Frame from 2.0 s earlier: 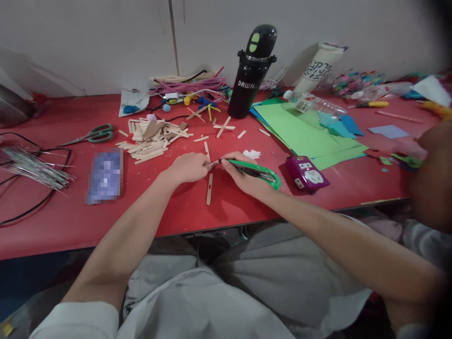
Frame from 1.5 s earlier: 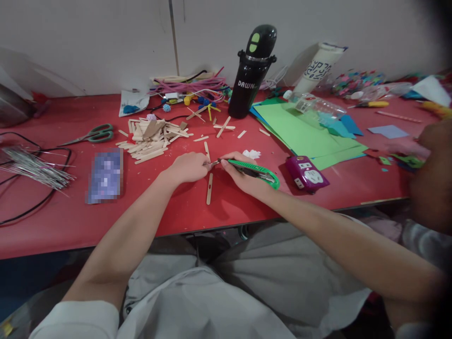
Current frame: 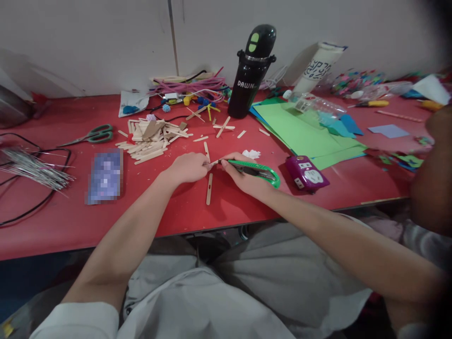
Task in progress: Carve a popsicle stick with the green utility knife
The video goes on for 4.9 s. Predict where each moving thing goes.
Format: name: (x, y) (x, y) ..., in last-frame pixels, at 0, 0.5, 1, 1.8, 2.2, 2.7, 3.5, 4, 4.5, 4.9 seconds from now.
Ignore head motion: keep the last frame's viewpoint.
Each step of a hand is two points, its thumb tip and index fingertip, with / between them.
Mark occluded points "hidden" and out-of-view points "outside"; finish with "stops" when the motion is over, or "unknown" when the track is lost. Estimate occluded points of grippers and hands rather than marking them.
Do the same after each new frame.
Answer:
green utility knife: (252, 169) (251, 170) (250, 170) (251, 170) (252, 171) (257, 157) (261, 147) (255, 154) (262, 155) (251, 165)
right hand: (222, 161)/(223, 166) (220, 162)/(220, 164) (220, 162)/(220, 164) (220, 163)/(220, 164) (223, 163)/(221, 165) (225, 157)/(230, 160) (246, 143)/(249, 149) (245, 146)/(251, 153) (249, 151)/(248, 156) (237, 166)/(235, 165)

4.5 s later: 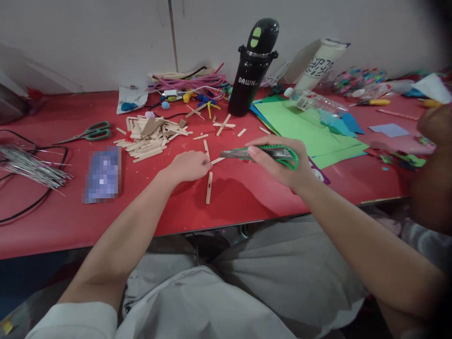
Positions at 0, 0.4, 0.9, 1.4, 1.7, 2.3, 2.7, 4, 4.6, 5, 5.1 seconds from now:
green utility knife: (263, 153) (251, 164) (250, 167) (250, 168) (250, 168) (247, 174) (248, 172) (246, 173) (247, 178) (247, 172) (247, 172)
right hand: (250, 150)/(248, 154) (237, 165)/(234, 164) (237, 167)/(234, 168) (238, 166)/(235, 167) (238, 166)/(236, 166) (235, 172)/(234, 175) (236, 169)/(234, 170) (235, 171)/(233, 172) (235, 174)/(233, 176) (235, 169)/(233, 170) (235, 170)/(233, 170)

